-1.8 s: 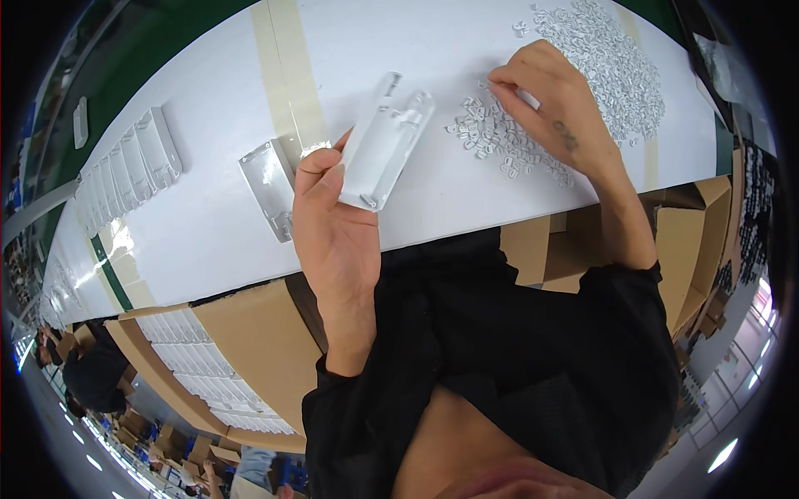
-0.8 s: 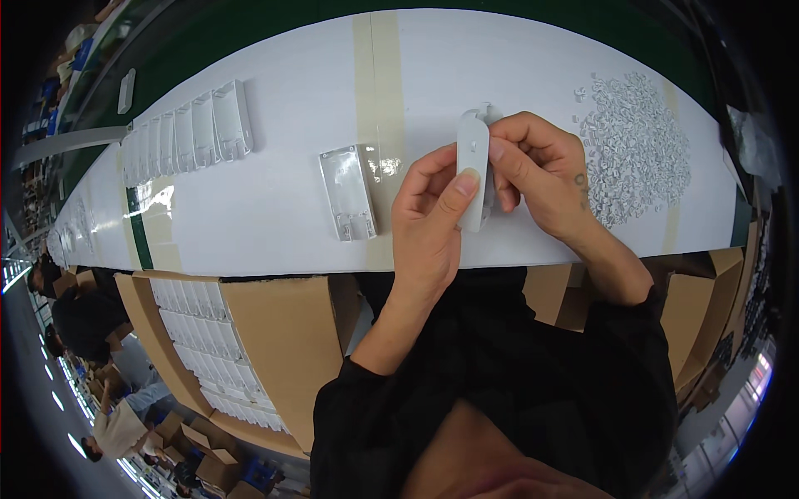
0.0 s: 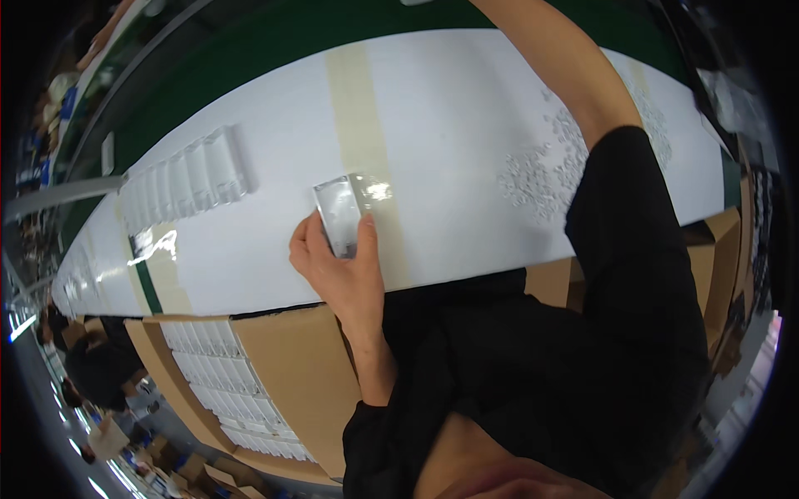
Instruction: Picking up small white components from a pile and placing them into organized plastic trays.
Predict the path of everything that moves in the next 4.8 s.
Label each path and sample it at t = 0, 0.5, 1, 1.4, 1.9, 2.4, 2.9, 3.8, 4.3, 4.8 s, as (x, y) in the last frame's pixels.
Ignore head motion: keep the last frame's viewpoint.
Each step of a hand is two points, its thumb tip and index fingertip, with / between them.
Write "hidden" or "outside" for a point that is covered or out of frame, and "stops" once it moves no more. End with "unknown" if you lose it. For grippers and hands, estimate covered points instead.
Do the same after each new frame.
white plastic housing: (260, 156) (173, 156) stops
white plastic housing: (340, 215) (316, 201) (381, 193) (410, 203) (404, 205) (402, 192) (403, 180) (419, 177) (419, 178) (426, 211)
small white plastic clip: hidden hidden hidden hidden (434, 195) (441, 198) (420, 214) hidden hidden hidden
left hand: (373, 223)/(319, 211) (348, 203)/(299, 194) (399, 210)/(361, 173) (432, 221)/(398, 179) (421, 220)/(390, 186) (374, 207)/(383, 173) (389, 194)/(381, 159) (411, 189)/(397, 156) (421, 192)/(401, 158) (424, 242)/(441, 224)
right hand: outside/(456, 12) (565, 108)/(566, 106) (525, 159)/(524, 155) (459, 211)/(462, 208) (449, 204)/(448, 199) (451, 213)/(450, 205) (426, 229)/(420, 226) (438, 221)/(433, 217) (445, 228)/(437, 218) (466, 235)/(459, 223)

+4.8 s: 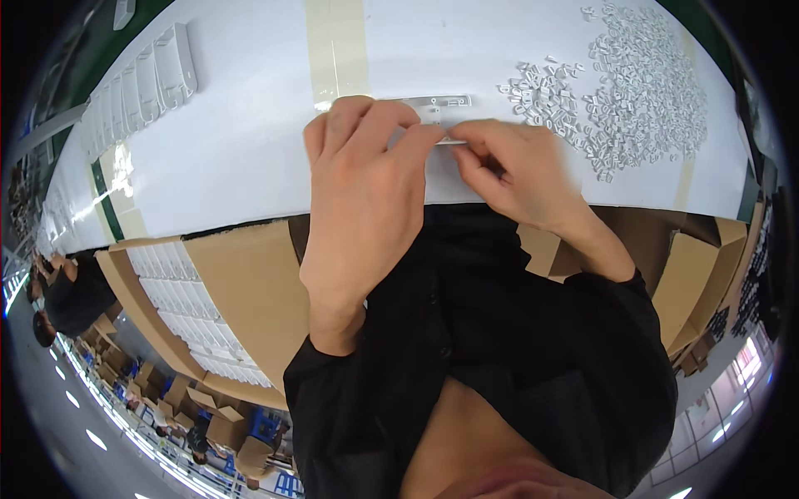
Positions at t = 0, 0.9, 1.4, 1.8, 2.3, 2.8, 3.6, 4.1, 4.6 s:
white plastic housing: (412, 115) (425, 127) (421, 137) (424, 135) (417, 146) (364, 142) (341, 129) (351, 111) (340, 99)
left hand: (405, 154)/(430, 133) (422, 162)/(433, 159) (418, 162)/(419, 160) (431, 164)/(422, 167) (405, 166)/(406, 143) (349, 154)/(335, 128) (329, 133)/(335, 107) (372, 128)/(352, 90) (372, 111)/(358, 75)
right hand: (461, 153)/(454, 136) (469, 159)/(463, 154) (467, 152)/(462, 150) (466, 160)/(464, 159) (513, 108)/(508, 89) (483, 83)/(479, 77) (488, 73)/(491, 68) (377, 90)/(374, 100) (381, 70)/(374, 75)

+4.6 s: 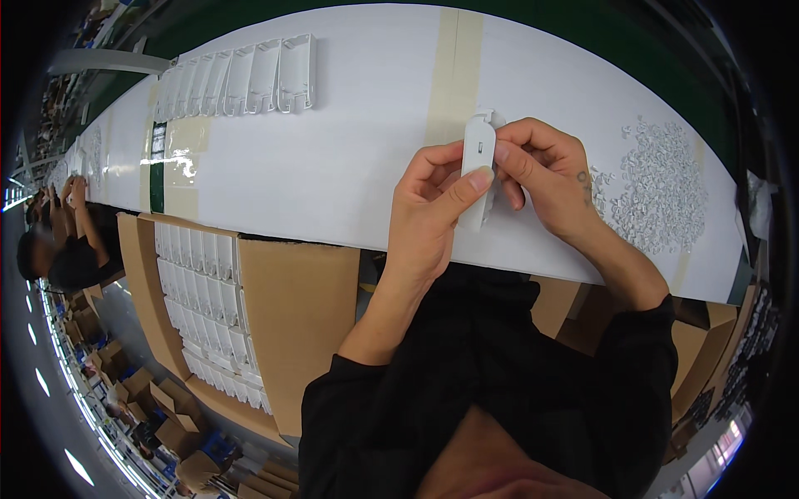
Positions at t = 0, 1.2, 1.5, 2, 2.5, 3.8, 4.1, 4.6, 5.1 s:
white plastic housing: (478, 168) (465, 133) outside outside stops
white plastic housing: (296, 72) (296, 72) (296, 72) (296, 72) (296, 72) (296, 72) (316, 75) (476, 68) (476, 68)
white plastic housing: (265, 76) (265, 76) (265, 76) (265, 76) (265, 76) (265, 76) (283, 77) (423, 60) (423, 60)
white plastic housing: (238, 80) (238, 80) (238, 80) (238, 80) (238, 80) (238, 80) (255, 78) (378, 57) (378, 57)
white plastic housing: (217, 84) (217, 84) (217, 84) (217, 84) (217, 84) (217, 84) (232, 81) (341, 56) (341, 56)
white plastic housing: (200, 86) (200, 86) (200, 86) (200, 86) (200, 86) (200, 86) (213, 84) (308, 56) (308, 56)
white plastic housing: (185, 89) (185, 89) (185, 89) (185, 89) (185, 89) (185, 89) (195, 86) (277, 60) (277, 60)
white plastic housing: (174, 91) (174, 91) (174, 91) (174, 91) (174, 91) (174, 91) (182, 89) (252, 65) (252, 65)
white plastic housing: (164, 94) (164, 94) (164, 94) (164, 94) (164, 94) (167, 90) (170, 93) (205, 86) (451, 180)
left hand: (482, 182)/(470, 150) (473, 153)/(462, 125) (428, 148)/(416, 125) (447, 150)/(449, 139) (446, 155)/(445, 145) (182, 91)/(161, 94) (171, 93)/(172, 100) (195, 88)/(188, 89) (424, 162)/(456, 145)
right hand: (496, 155)/(487, 155) (487, 124)/(481, 130) outside (567, 65)/(570, 77) (622, 188)/(622, 183) (474, 28)/(467, 22) (579, 71)/(574, 62) (615, 168)/(613, 162) (536, 197)/(536, 190)

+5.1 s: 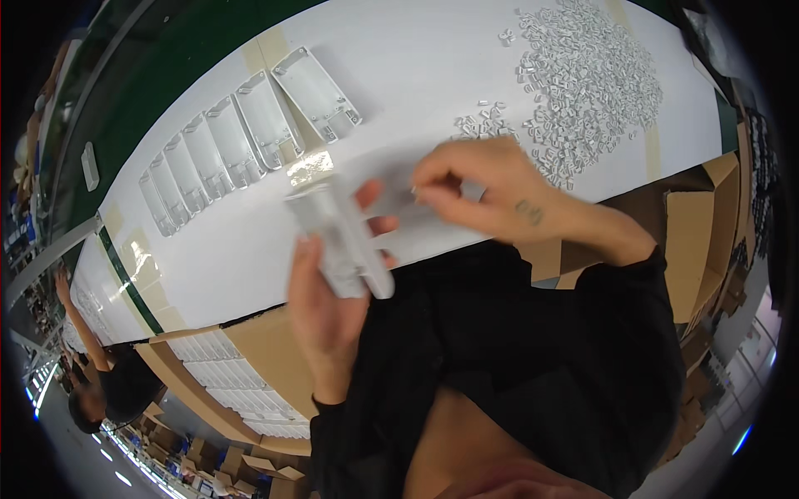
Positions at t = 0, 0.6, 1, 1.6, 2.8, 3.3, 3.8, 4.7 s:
white plastic housing: (340, 237) (372, 217) (327, 188) (321, 196) (382, 206) (386, 199) (349, 198) (301, 236)
small white plastic clip: (415, 191) (391, 178) (387, 188) hidden hidden hidden hidden hidden
left hand: (309, 235)/(337, 185) (350, 218)/(363, 182) (300, 199)/(316, 164) (308, 199)/(314, 156) (391, 229)/(401, 228) (391, 233)/(394, 207) (340, 216)/(327, 197) (331, 230)/(306, 189)
right hand: (435, 198)/(430, 193) (407, 187)/(401, 178) (399, 198)/(395, 196) (370, 239)/(365, 239) (433, 224)/(433, 220) (490, 124)/(486, 115) (465, 114)/(464, 111) (317, 204)/(320, 205)

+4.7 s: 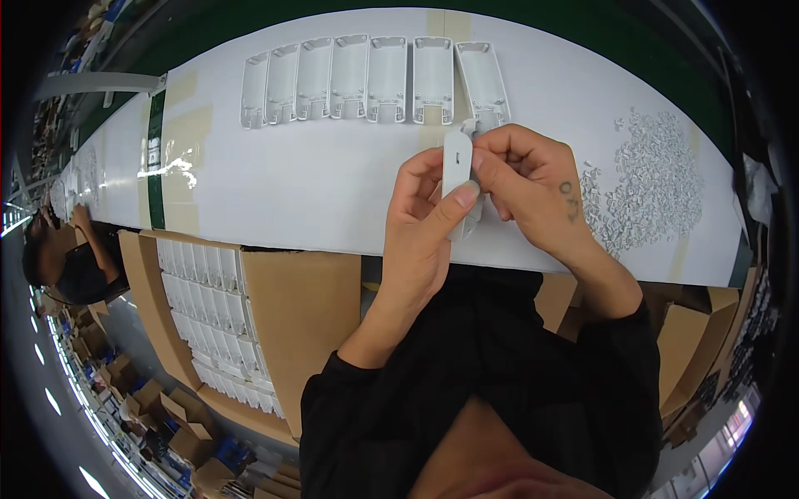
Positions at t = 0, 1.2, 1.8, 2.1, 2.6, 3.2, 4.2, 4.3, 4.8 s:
white plastic housing: (255, 91) (255, 91) (228, 101) (214, 132) (309, 157) (469, 178) (437, 149) (460, 135) (476, 117)
white plastic housing: (461, 178) (275, 70) outside stops
small white plastic clip: hidden hidden hidden hidden hidden hidden (516, 159) (494, 154) hidden
left hand: (467, 193)/(449, 151) (296, 128)/(282, 106) (224, 116)/(226, 116) (198, 147)/(204, 138) (276, 176)/(301, 142) (439, 192)/(471, 148) (420, 155)/(433, 126) (443, 140)/(464, 113) (478, 122)/(490, 94)
right hand: (477, 163)/(471, 167) (275, 32)/(291, 45) outside (622, 149)/(620, 145) (596, 178)/(596, 169) (575, 156)/(572, 150) (525, 163)/(524, 165) (507, 167)/(505, 173) (494, 181)/(488, 185)

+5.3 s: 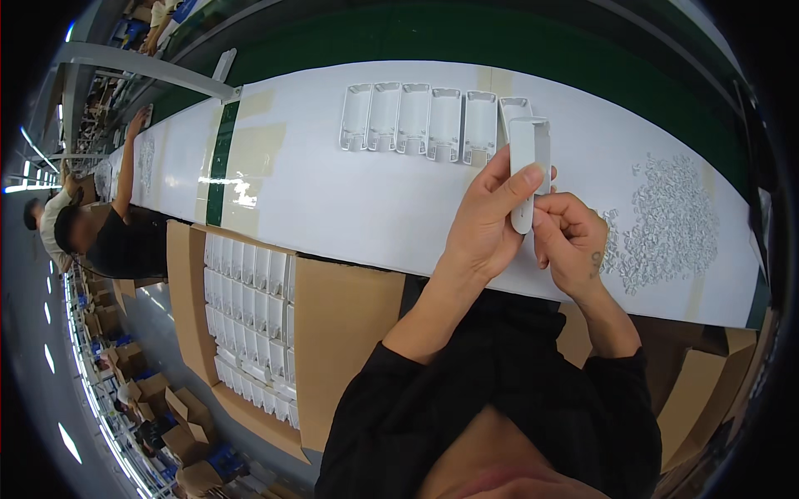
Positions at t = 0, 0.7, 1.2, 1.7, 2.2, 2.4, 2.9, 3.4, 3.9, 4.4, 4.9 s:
white plastic housing: (529, 168) (527, 177) (463, 159) (461, 154) (513, 216) (529, 220) (512, 224) (495, 184) (505, 192) (503, 195) (501, 198)
left hand: (529, 171)/(533, 147) (542, 192)/(525, 159) (488, 175)/(458, 141) (482, 171)/(463, 140) (516, 244)/(512, 192) (534, 240)/(527, 192) (513, 235)/(517, 202) (496, 186)/(496, 165) (507, 192)/(514, 175) (506, 191)/(511, 179) (516, 204)/(502, 180)
right hand: (532, 216)/(526, 213) (548, 224)/(541, 218) (603, 216)/(602, 202) (589, 204)/(587, 201) (566, 208)/(571, 203) (552, 209)/(553, 202) (542, 219)/(540, 213) (514, 232)/(510, 237) (515, 238)/(509, 240) (513, 234)/(507, 235) (513, 247)/(507, 241)

